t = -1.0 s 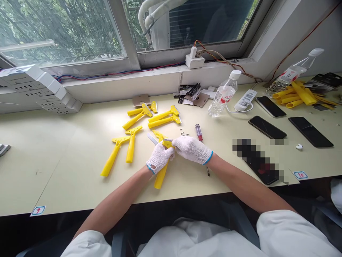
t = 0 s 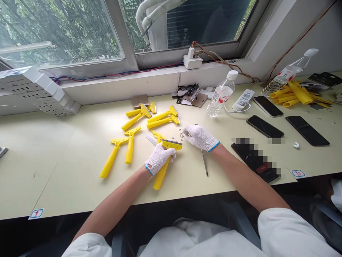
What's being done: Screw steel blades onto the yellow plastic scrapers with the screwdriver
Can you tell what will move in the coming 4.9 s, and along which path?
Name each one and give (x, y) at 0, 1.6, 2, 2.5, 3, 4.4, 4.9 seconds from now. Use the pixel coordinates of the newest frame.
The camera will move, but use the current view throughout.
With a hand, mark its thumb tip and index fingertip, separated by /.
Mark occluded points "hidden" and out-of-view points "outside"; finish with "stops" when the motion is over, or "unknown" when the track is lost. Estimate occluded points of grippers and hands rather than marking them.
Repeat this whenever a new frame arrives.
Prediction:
yellow plastic scraper: (163, 166) (161, 166) (156, 168) (150, 159) (126, 152) (129, 162) (134, 146)
steel blade: (173, 142) (170, 139) (176, 136) (175, 132) (169, 141) (157, 142) (160, 143)
yellow plastic clamp plate: (172, 146) (172, 148) (174, 143) (165, 139) stops
left hand: (175, 152)/(174, 155) (175, 144)/(172, 146) (172, 144)/(172, 148) (161, 140)/(157, 135) (133, 136)/(130, 132) (142, 140)/(144, 136) (159, 150)/(159, 147)
right hand: (187, 134)/(185, 134) (177, 144)/(178, 146) (181, 141)/(182, 142) (179, 136)/(180, 138) (175, 151)/(177, 152) (167, 163)/(162, 148) (166, 160)/(164, 143)

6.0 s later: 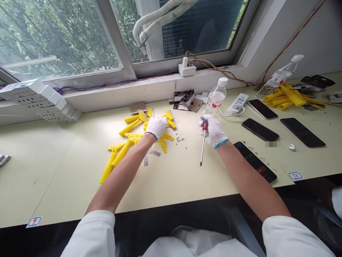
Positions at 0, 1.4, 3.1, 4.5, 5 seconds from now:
yellow plastic scraper: (166, 124) (166, 166) (169, 169) stops
red and clear handled screwdriver: (205, 133) (207, 128) (187, 129) stops
left hand: (162, 124)/(164, 123) (174, 157)/(177, 150) (177, 163)/(175, 157) (178, 164)/(177, 158) (178, 164)/(178, 158)
right hand: (203, 114)/(203, 119) (221, 116)/(226, 115) (185, 118)/(193, 117) (184, 113)/(186, 115) unknown

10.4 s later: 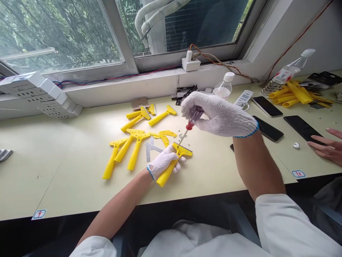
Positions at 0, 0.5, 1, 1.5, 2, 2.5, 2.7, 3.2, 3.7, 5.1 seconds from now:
yellow plastic scraper: (172, 164) (172, 163) (170, 162) (155, 152) (161, 154) (167, 161) stops
red and clear handled screwdriver: hidden (204, 116) (205, 129) (200, 130) stops
left hand: (180, 159)/(181, 151) (180, 159)/(179, 149) (178, 155)/(177, 147) (162, 142)/(160, 134) (168, 146)/(164, 138) (177, 154)/(172, 143) stops
right hand: (193, 122)/(184, 116) (194, 110)/(197, 114) (195, 121)/(204, 130) (178, 149)/(180, 152) (181, 136)/(179, 138) (178, 141)/(176, 140) stops

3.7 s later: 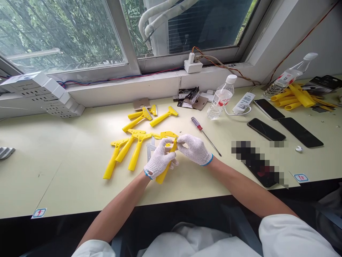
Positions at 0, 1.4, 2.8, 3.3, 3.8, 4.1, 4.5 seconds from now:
yellow plastic scraper: (167, 161) (167, 162) (170, 148) (161, 159) (165, 160) (165, 161) (164, 163)
left hand: (177, 155)/(174, 145) (178, 154)/(173, 144) (168, 153)/(174, 146) (169, 147)/(167, 150) (173, 147)/(170, 147) (172, 147)/(171, 149) (174, 148)/(172, 156)
right hand: (180, 142)/(178, 143) (180, 142)/(179, 142) (178, 143)/(175, 145) (188, 134)/(182, 132) (185, 135)/(180, 133) (198, 128)/(198, 123) (200, 127)/(198, 122)

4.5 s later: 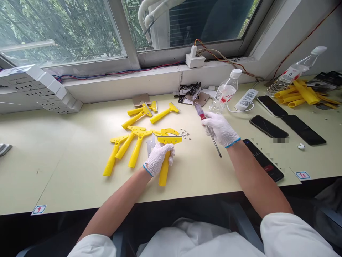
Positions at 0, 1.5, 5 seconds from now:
red and clear handled screwdriver: (206, 124) (210, 126) (191, 122)
right hand: (202, 124)/(199, 119) (218, 120)/(219, 119) (195, 110)/(207, 100)

